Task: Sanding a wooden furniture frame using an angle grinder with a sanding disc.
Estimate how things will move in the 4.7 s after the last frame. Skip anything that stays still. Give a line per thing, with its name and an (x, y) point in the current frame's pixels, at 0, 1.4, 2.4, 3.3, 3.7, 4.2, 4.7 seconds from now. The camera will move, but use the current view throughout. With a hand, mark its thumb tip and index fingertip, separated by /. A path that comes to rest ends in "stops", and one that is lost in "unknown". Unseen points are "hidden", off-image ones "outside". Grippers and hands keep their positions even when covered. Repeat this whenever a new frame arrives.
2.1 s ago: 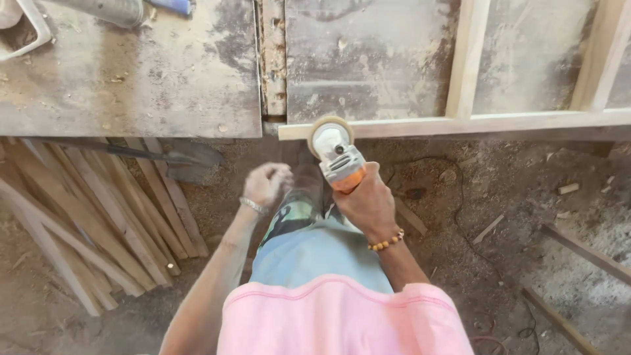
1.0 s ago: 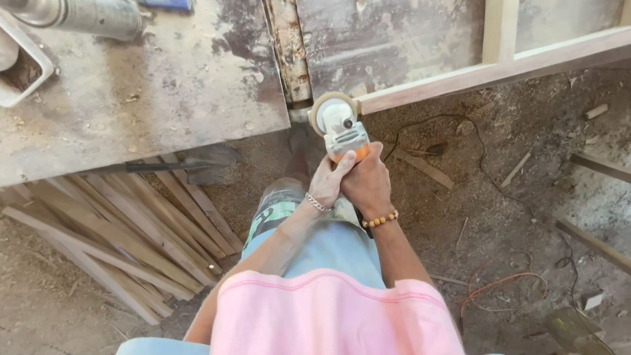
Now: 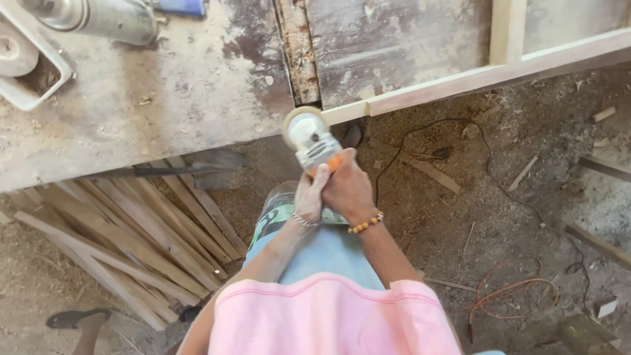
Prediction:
orange angle grinder with sanding disc: (317, 150) (334, 148) (335, 147) (333, 162) (331, 158) (337, 140) (343, 138)
left hand: (328, 165)/(333, 156) (335, 163)/(341, 155) (349, 159)/(356, 153) (336, 179)/(344, 164) (331, 185)/(354, 159) (346, 159)/(350, 147) (347, 157)/(352, 146)
right hand: (318, 169)/(348, 159) (328, 170)/(357, 163) (338, 163)/(370, 154) (330, 187)/(356, 169) (332, 210)/(357, 182) (334, 189)/(364, 168) (335, 187)/(370, 166)

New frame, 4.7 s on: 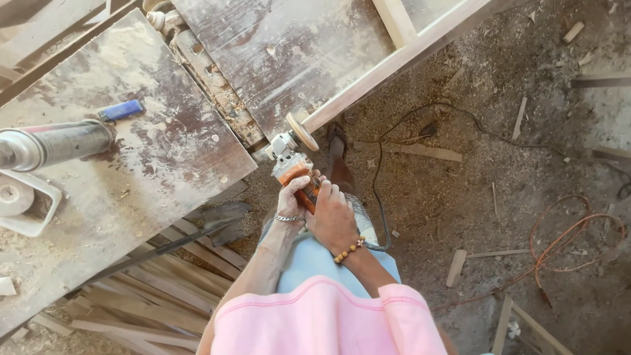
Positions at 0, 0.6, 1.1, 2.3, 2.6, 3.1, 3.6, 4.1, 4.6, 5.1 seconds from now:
orange angle grinder with sanding disc: (294, 166) (295, 162) (272, 126) (452, 41) outside outside outside outside outside outside
ladder-like wooden furniture frame: (406, 41) (406, 41) (406, 41) (406, 41) (406, 41) outside outside outside stops
left hand: (305, 179)/(308, 168) (305, 178)/(308, 166) (281, 142)/(288, 127) (410, 89)/(405, 86) (453, 18)/outside outside outside outside outside outside
right hand: (305, 210)/(326, 178) (306, 209)/(327, 179) (291, 178)/(311, 141) (455, 71)/(480, 50) (546, 5)/outside outside outside outside outside outside

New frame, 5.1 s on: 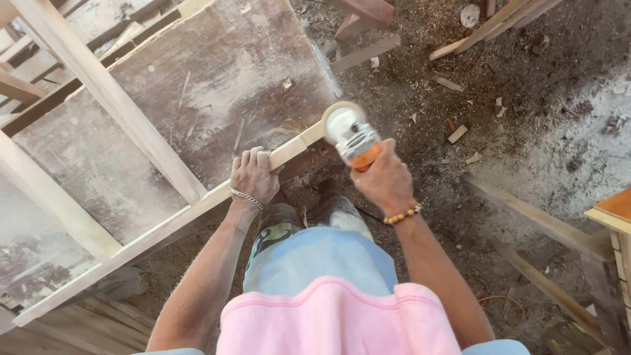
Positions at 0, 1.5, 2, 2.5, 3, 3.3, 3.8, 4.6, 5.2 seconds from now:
orange angle grinder with sanding disc: (355, 139) (362, 133) (412, 139) (400, 158) (388, 153) (382, 141) (384, 147) (353, 156) (350, 155)
ladder-like wooden furniture frame: (128, 148) (127, 146) (115, 137) (86, 147) (81, 149) (81, 152) (84, 154) (103, 160) (113, 164)
right hand: (353, 172)/(379, 150) (358, 167)/(382, 145) (395, 150)/(410, 134) (397, 153)/(385, 148) (383, 155)/(372, 150) (378, 149)/(368, 145) (381, 151)/(371, 148) (348, 155)/(336, 153) (346, 162)/(337, 159)

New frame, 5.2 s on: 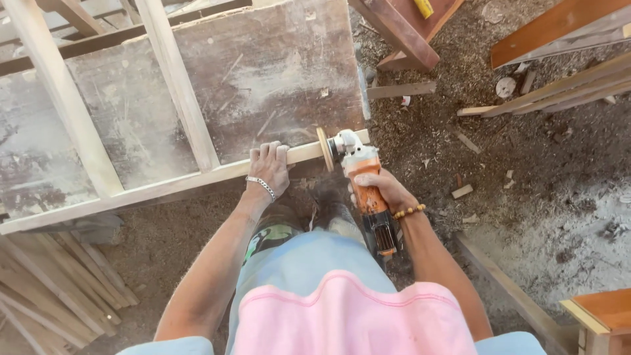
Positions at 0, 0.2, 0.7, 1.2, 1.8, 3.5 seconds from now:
orange angle grinder with sanding disc: (364, 179) (367, 191) (363, 207) (279, 183) (323, 172) hidden
ladder-like wooden furniture frame: (143, 113) (140, 110) (128, 113) (146, 91) (144, 81) (198, 168)
left hand: (289, 165)/(285, 151) (287, 163)/(285, 150) (276, 169)/(274, 149) (191, 199)/(187, 174) (183, 186)/(179, 162) (262, 188)/(241, 165)
right hand: (359, 184)/(351, 179) (361, 190)/(353, 183) (345, 216)/(355, 199) (278, 208)/(303, 194) (305, 195)/(338, 185) unknown

